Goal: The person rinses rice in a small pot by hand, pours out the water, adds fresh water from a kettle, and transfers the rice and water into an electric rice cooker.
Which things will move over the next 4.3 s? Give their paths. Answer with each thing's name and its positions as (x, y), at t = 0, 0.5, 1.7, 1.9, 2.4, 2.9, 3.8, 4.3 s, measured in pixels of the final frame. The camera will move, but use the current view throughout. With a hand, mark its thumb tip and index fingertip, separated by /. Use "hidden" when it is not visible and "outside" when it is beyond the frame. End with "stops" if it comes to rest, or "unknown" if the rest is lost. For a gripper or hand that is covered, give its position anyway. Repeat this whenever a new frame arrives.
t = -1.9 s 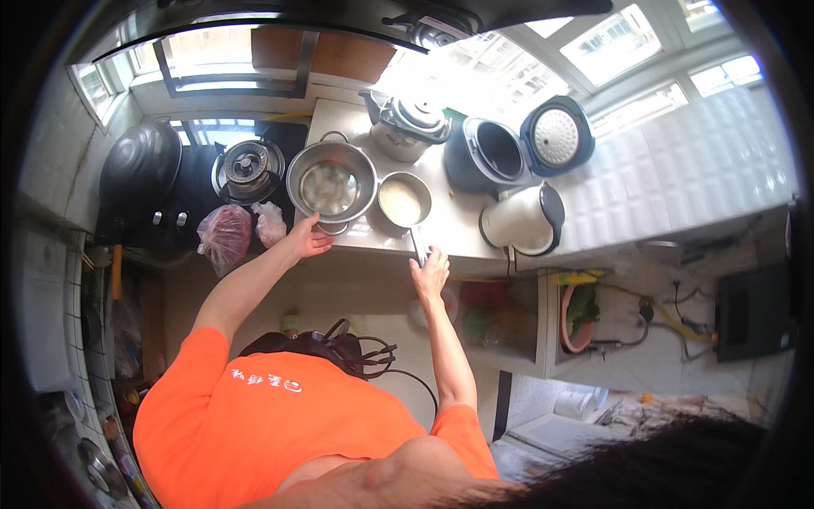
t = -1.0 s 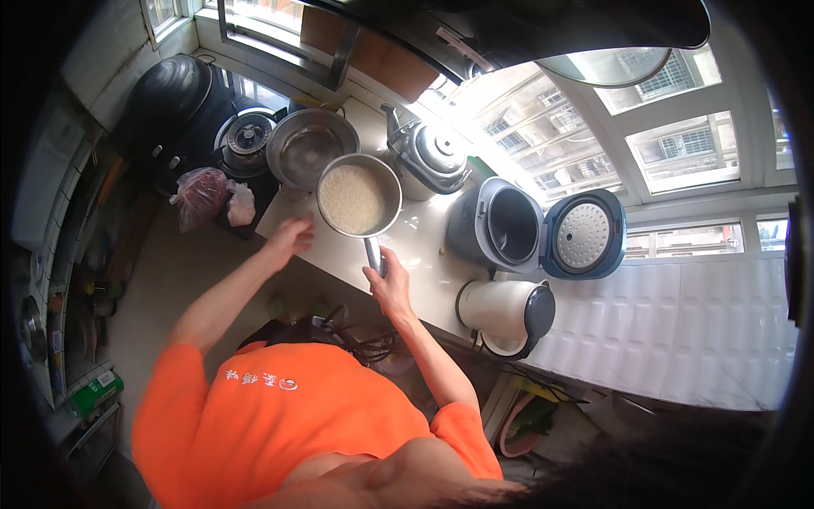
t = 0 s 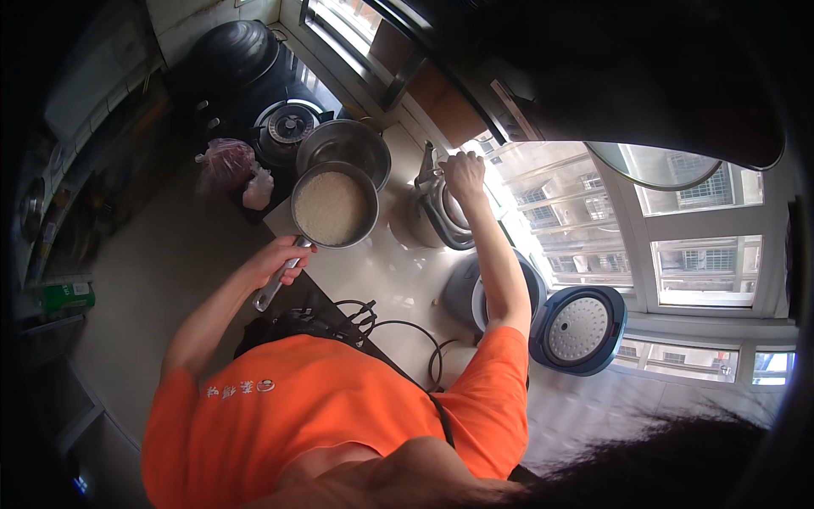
small steel saucepan with rice: (334, 205) (339, 242) (332, 241) stops
steel kettle with black handle: (443, 210) (444, 218) (435, 248) stops
left hand: (307, 251)/(313, 252) (317, 280)/(312, 285) (311, 278)/(306, 278) (310, 278)/(303, 278) (306, 276)/(299, 276) (310, 273)/(301, 272) stops
right hand: (441, 164)/(450, 167) (478, 220)/(482, 210) (435, 253)/(435, 236) (435, 253)/(432, 235) (433, 254)/(430, 235) stops

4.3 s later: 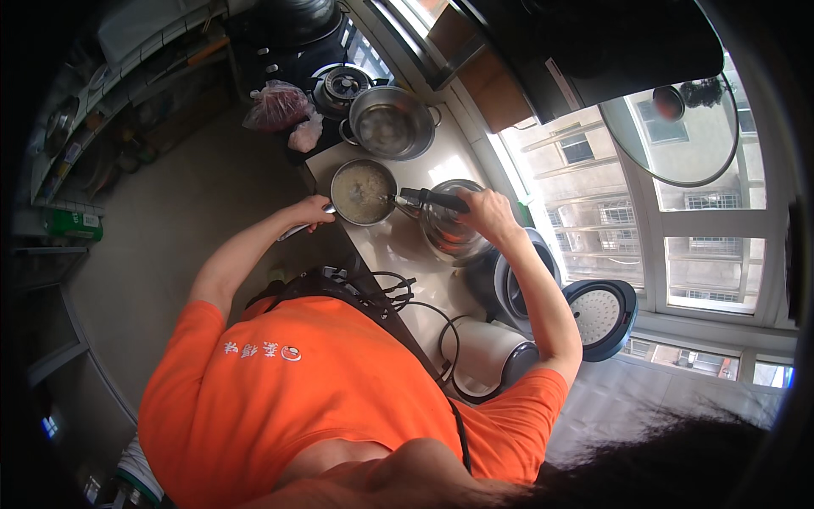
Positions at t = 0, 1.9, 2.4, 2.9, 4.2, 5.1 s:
steel kettle with black handle: (458, 220) (481, 189) stops

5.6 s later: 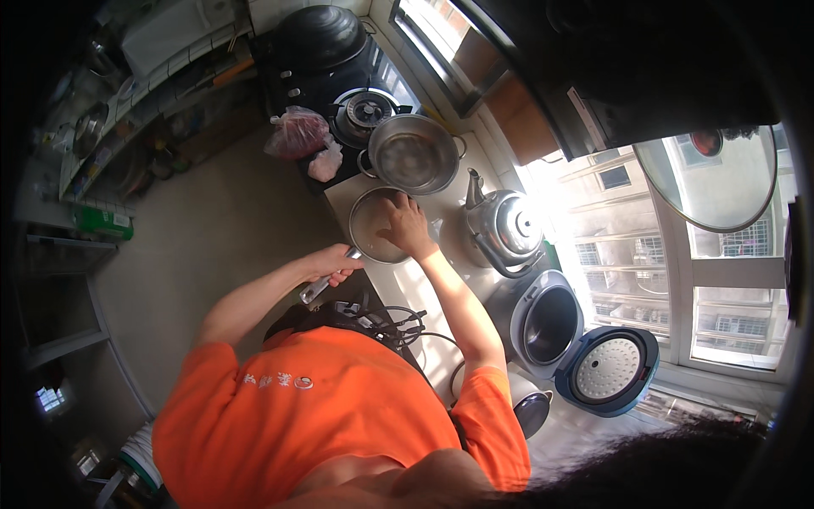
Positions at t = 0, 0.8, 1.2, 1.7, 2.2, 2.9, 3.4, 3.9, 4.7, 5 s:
small steel saucepan with rice: (385, 225) (399, 141) (403, 140) (405, 130) (402, 118) (402, 114) (403, 111) (406, 115) stops
left hand: (363, 264)/(352, 265) (377, 176)/(359, 179) (377, 172)/(363, 172) (378, 159)/(360, 158) (371, 147)/(359, 146) (369, 143)/(357, 142) (368, 141)/(354, 141) (369, 142)/(356, 140) (371, 141)/(360, 137) (372, 139)/(365, 133)
right hand: (386, 224)/(382, 210) (398, 171)/(395, 167) (401, 154)/(401, 137) (433, 145)/(436, 130) (439, 162)/(437, 153) (434, 170)/(433, 157) (430, 170)/(428, 158) (426, 172)/(425, 159) (425, 177)/(423, 164) (424, 178)/(423, 166)

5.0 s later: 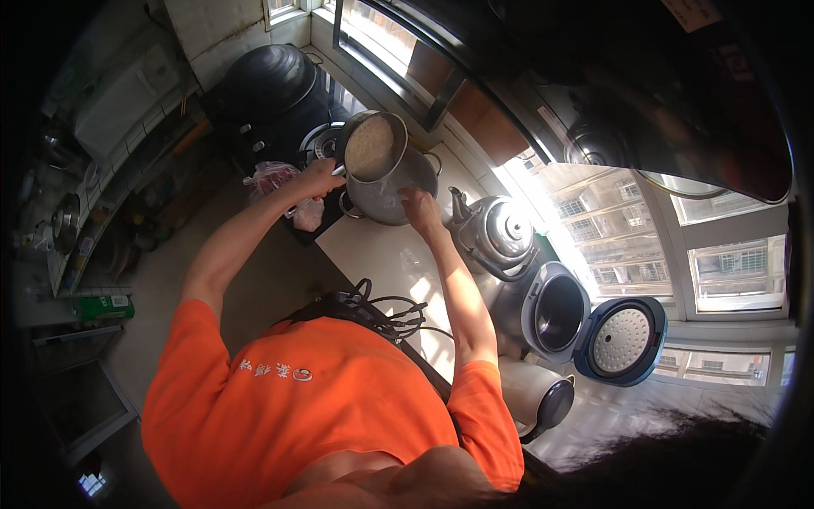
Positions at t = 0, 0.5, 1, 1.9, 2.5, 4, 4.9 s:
small steel saucepan with rice: (375, 148) (378, 148) (377, 149) (366, 157) (402, 261) (392, 263) (392, 264)
left hand: (344, 180)/(336, 174) (343, 181)/(343, 162) (343, 181)/(345, 158) (352, 194)/(338, 197) (377, 296)/(365, 297) stops
right hand: (404, 204)/(400, 191) (404, 204)/(400, 193) (404, 206)/(399, 194) (478, 245)/(482, 242) (505, 255)/(513, 257) (468, 234)/(499, 239) (465, 236)/(494, 238)

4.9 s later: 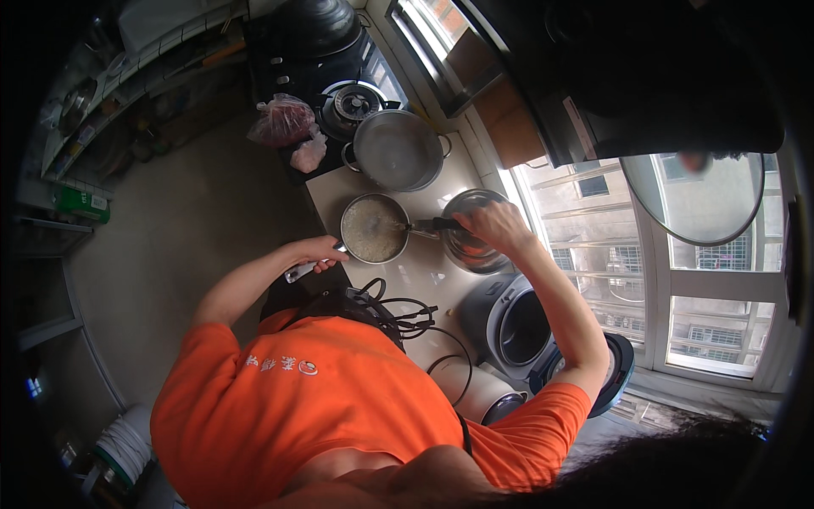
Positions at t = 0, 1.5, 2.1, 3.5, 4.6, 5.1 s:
small steel saucepan with rice: (374, 229) (391, 177) (388, 163) (396, 151) stops
left hand: (348, 259)/(337, 260) (358, 216)/(346, 215) (357, 201)/(355, 196) (367, 189)/(359, 186) (365, 184)/(356, 183) (360, 185)/(349, 183)
right hand: (457, 216)/(484, 228) (473, 254)/(482, 261) (395, 172)/(402, 155) (378, 161)/(367, 154) (387, 180)/(382, 178) (373, 165)/(367, 152)

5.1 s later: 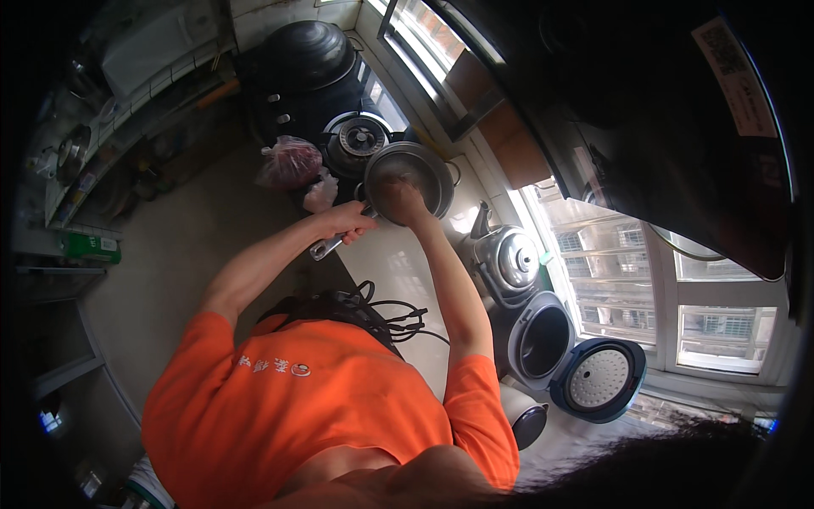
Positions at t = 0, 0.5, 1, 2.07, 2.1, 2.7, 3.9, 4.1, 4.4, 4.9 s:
small steel saucepan with rice: (404, 188) (393, 183) (374, 172) (385, 221) (385, 220) (390, 215) (382, 193) (379, 186) stops
large two-handled steel pot: (413, 172) (413, 172) (411, 190) (394, 267) stops
left hand: (378, 226)/(367, 225) (366, 220)/(355, 220) (347, 209)/(334, 209) (357, 257)/(345, 257) (359, 258)/(347, 258) (362, 252)/(348, 252) (351, 228)/(342, 227) (347, 221)/(340, 218) stops
right hand: (386, 201)/(379, 187) (425, 172)/(426, 163) (405, 223)/(406, 230) (373, 225)/(370, 199) (372, 226)/(368, 202) (385, 223)/(380, 213) (425, 209)/(427, 196) (425, 213)/(427, 201) stops

